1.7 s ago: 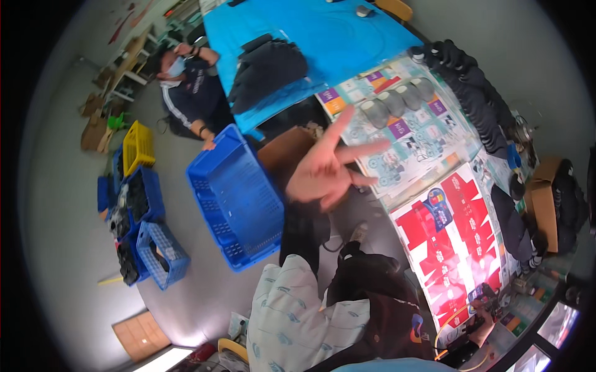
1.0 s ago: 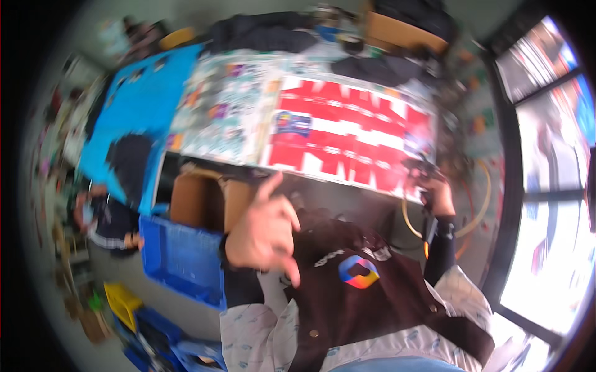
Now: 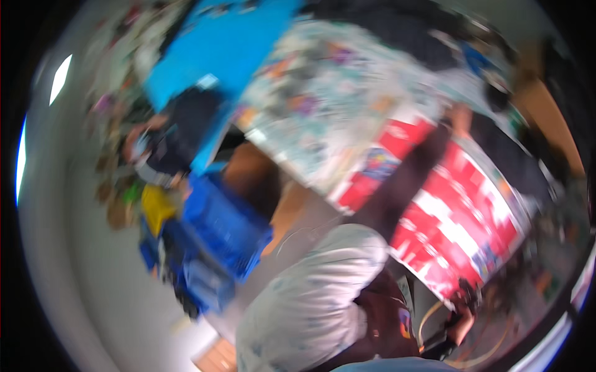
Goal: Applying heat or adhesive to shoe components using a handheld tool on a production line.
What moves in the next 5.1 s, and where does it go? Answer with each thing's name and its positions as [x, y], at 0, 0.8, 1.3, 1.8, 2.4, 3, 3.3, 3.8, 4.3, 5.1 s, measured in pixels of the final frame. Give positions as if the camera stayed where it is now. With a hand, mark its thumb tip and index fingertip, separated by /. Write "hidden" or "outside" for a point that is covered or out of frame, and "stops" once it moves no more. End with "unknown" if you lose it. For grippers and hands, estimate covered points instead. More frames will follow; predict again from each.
black spray gun with hoses: [466, 298] [453, 305] [405, 282] [381, 242] [443, 236] [429, 296] [407, 276] [400, 238] [400, 202] [401, 164]
dark gray shoe toe cap: [496, 96] [436, 98] [373, 149] [313, 197] [279, 144] [284, 194] [287, 218] [339, 193] [390, 153] [387, 154]
left hand: [464, 137]/[462, 106] [434, 110]/[437, 100] [294, 208]/[314, 200] [310, 174]/[320, 177] [290, 134]/[295, 135] [292, 194]/[296, 192] [280, 193]/[282, 196] [336, 177]/[328, 182] [386, 143]/[377, 143] [378, 156]/[372, 147]
right hand: [461, 301]/[463, 288] [445, 317]/[450, 297] [397, 297]/[400, 281] [379, 253]/[380, 244] [433, 247]/[440, 236] [422, 303]/[428, 294] [403, 287]/[410, 272] [393, 249]/[404, 238] [396, 214]/[402, 207] [402, 172]/[404, 169]

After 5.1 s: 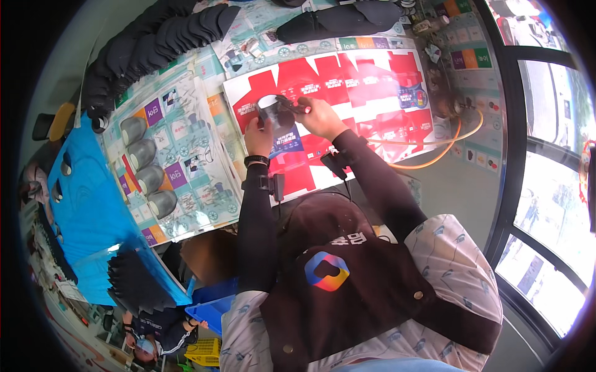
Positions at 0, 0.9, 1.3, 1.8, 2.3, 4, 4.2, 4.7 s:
black spray gun with hoses: [292, 107] [309, 114] [310, 120] [303, 116] [308, 127] [285, 109] [283, 121] [290, 124]
left hand: [270, 120]/[259, 119] [273, 115]/[263, 114] [275, 114]/[266, 114] [264, 118]/[258, 117] [267, 117]/[260, 115] [246, 122]/[249, 120] stops
right hand: [300, 113]/[299, 108] [315, 121]/[314, 117] [318, 124]/[318, 121] [307, 121]/[308, 118] [313, 129]/[310, 128] [289, 121]/[288, 113] [289, 127]/[289, 121] [297, 129]/[293, 124]

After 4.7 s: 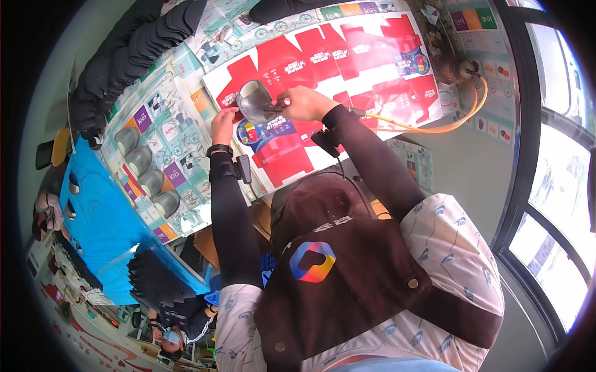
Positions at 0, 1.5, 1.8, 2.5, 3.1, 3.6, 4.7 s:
black spray gun with hoses: [274, 108] [405, 138] [441, 148] [461, 164] [471, 149] [483, 183] [475, 174]
dark gray shoe toe cap: [254, 101] [174, 117] stops
left hand: [232, 114]/[237, 110] [159, 127]/[163, 122] [256, 170]/[243, 149] [522, 262]/[519, 215] [386, 264]/[402, 224] [339, 263]/[330, 249] [401, 242]/[410, 231]
right hand: [282, 112]/[278, 106] [408, 151]/[405, 138] [443, 159]/[444, 148] [458, 175]/[459, 166] [467, 161]/[467, 152] [479, 190]/[483, 182] [471, 179]/[475, 170]

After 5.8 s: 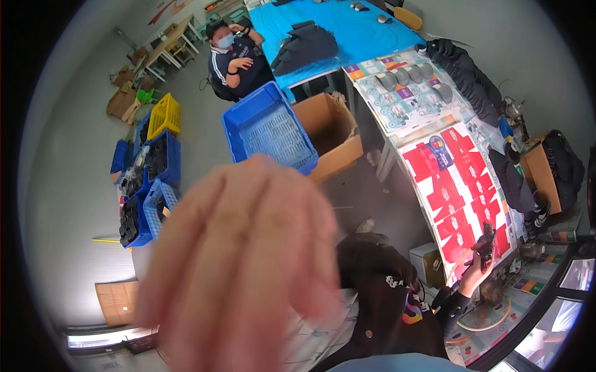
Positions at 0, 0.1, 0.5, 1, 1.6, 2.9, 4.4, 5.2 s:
black spray gun with hoses: [484, 246] [486, 247] [467, 273] [481, 283] [464, 265] [476, 231] [451, 253] [459, 270]
left hand: [157, 235]/[205, 286] [227, 267]/[347, 282] [367, 184]/[387, 203] [435, 205]/[414, 218] [353, 219]/[351, 220] [361, 128]/[376, 142] [463, 187]/[458, 187] [302, 102]/[317, 94]
right hand: [477, 249]/[481, 242] [478, 254]/[482, 246] [461, 278]/[466, 273] [472, 290]/[478, 287] [459, 270]/[465, 262] [467, 238]/[471, 232] [441, 262]/[445, 259] [453, 268]/[457, 264]

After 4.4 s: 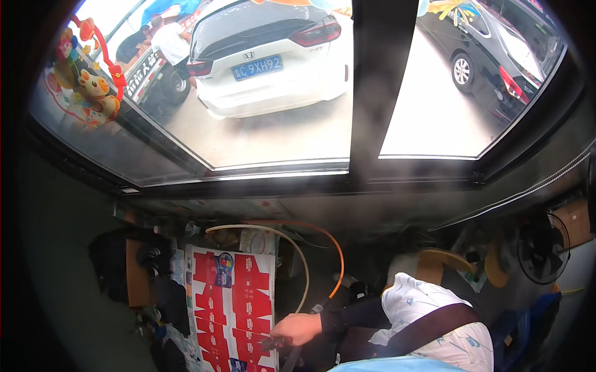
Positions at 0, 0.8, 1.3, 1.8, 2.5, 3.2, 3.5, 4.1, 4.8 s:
black spray gun with hoses: [275, 343] [268, 314] [257, 319] [245, 309] [236, 314] [240, 362] [251, 371] outside outside
dark gray shoe toe cap: [158, 321] [158, 321] [158, 321] [158, 321] [199, 363] [270, 370] [270, 364] [264, 365] [265, 363]
left hand: outside/[242, 362] outside outside [181, 306]/[158, 307] [189, 371]/[192, 362] outside outside outside outside/[257, 371]
right hand: [288, 341]/[282, 338] [275, 318]/[268, 319] [265, 320]/[258, 317] [248, 313]/[246, 306] [244, 319]/[241, 314] [245, 363]/[243, 360] outside/[253, 368] outside outside

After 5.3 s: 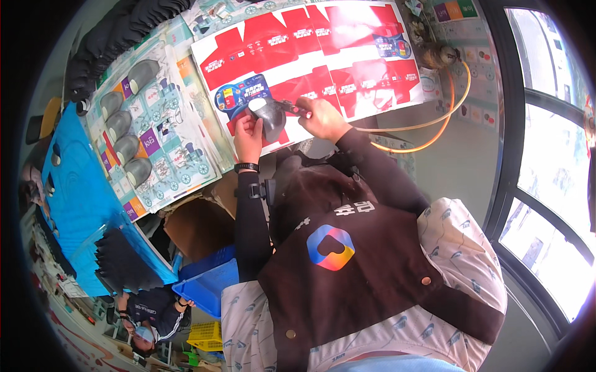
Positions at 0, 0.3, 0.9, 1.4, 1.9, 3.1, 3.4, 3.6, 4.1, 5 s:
black spray gun with hoses: [292, 110] [297, 122] [297, 121] [296, 140] [302, 117] [273, 115] [281, 124] [277, 119] [288, 117] [317, 92]
dark gray shoe toe cap: [267, 118] [267, 118] [265, 119] [266, 119] [269, 118] [261, 121] [261, 121] [261, 122] [258, 122] [194, 157]
left hand: [261, 119]/[252, 117] [261, 120]/[251, 118] [253, 122]/[248, 122] [258, 123]/[250, 122] [265, 120]/[256, 119] [236, 125]/[242, 124] [237, 126]/[242, 125] [240, 128]/[243, 128] [254, 125]/[252, 127] [191, 170]/[190, 169]
right hand: [304, 115]/[299, 110] [306, 127]/[300, 122] [307, 130]/[300, 124] [306, 142]/[306, 138] [314, 121]/[308, 115] [277, 120]/[276, 112] [284, 129]/[280, 124] [284, 125]/[278, 119] [299, 120]/[292, 106] [325, 99]/[317, 99]

